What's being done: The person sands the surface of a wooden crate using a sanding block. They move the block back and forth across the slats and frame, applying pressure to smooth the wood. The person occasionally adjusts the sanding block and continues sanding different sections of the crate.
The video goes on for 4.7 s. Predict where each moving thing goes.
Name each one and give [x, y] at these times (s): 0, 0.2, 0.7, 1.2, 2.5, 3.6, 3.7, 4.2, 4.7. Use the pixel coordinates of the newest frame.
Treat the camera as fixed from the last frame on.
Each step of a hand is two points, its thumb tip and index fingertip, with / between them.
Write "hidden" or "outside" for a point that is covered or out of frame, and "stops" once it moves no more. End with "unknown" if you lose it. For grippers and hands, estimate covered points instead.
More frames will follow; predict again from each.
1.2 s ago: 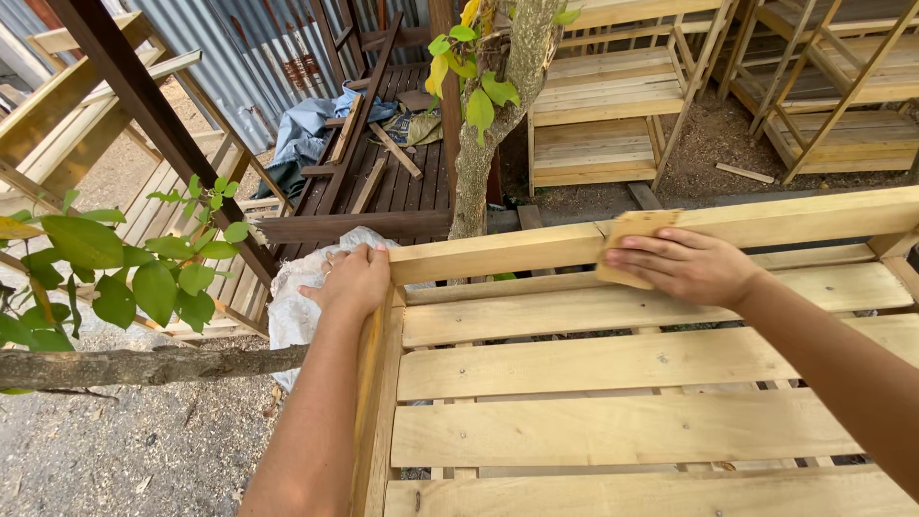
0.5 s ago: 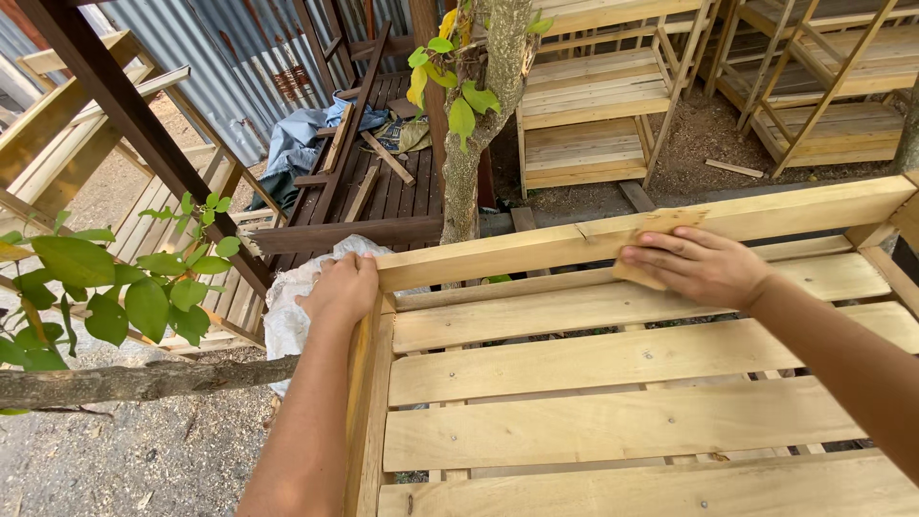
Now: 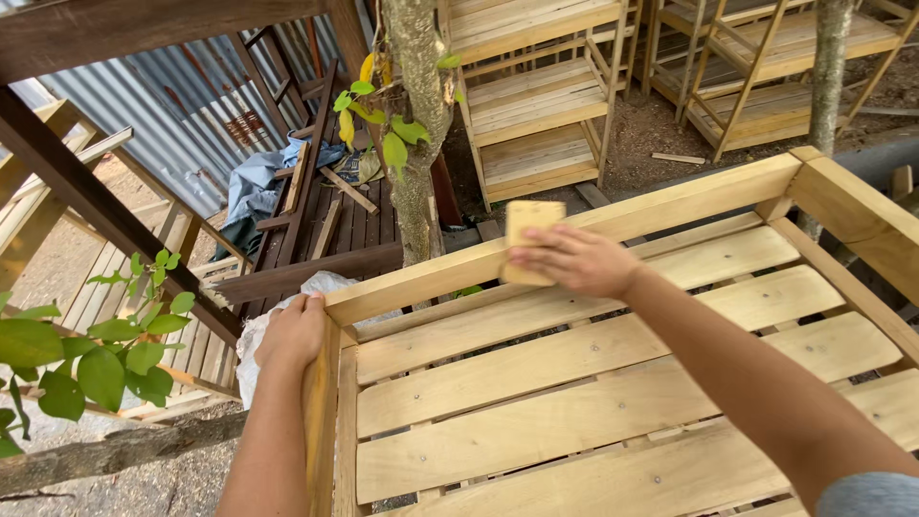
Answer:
tan-backed sandpaper sheet: [533, 241] [774, 198] [570, 281] [552, 247] [487, 262] [716, 201] [717, 207] [638, 220] [679, 210]
left hand: [315, 293]/[303, 288] [317, 293]/[301, 288] [580, 266]/[572, 257] [549, 279]/[585, 251] [484, 290]/[517, 266] [726, 229]/[764, 198] [707, 232]/[743, 205] [632, 238]/[643, 206] [676, 221]/[686, 197]
right hand: [551, 265]/[508, 258] [755, 227]/[733, 188] [599, 253]/[578, 254] [693, 262]/[690, 258] [698, 267]/[693, 263] [748, 271]/[728, 270] [748, 270]/[728, 269] [731, 265]/[712, 264] [722, 266]/[704, 263]

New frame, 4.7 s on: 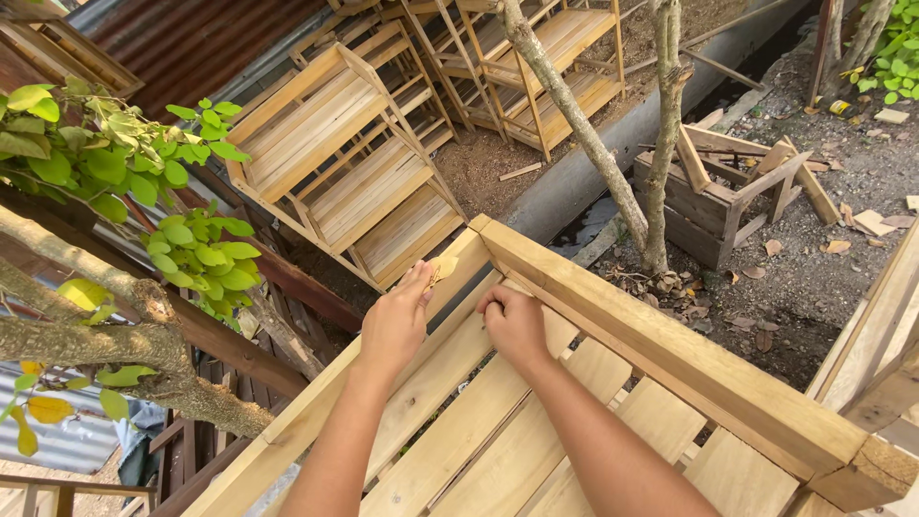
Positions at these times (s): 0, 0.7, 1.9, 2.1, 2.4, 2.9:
tan-backed sandpaper sheet: [428, 277] [466, 226] [474, 236] [468, 233] [602, 311] [674, 310]
left hand: [429, 289]/[429, 262] [478, 218]/[478, 215] [480, 253]/[486, 232] [490, 241]/[492, 220] [595, 356]/[611, 315] [670, 345]/[692, 315]
right hand: [489, 305]/[476, 309] [493, 301]/[484, 296] [478, 329]/[471, 318] [471, 331]/[468, 323] [457, 327]/[452, 315] [565, 443]/[546, 419]

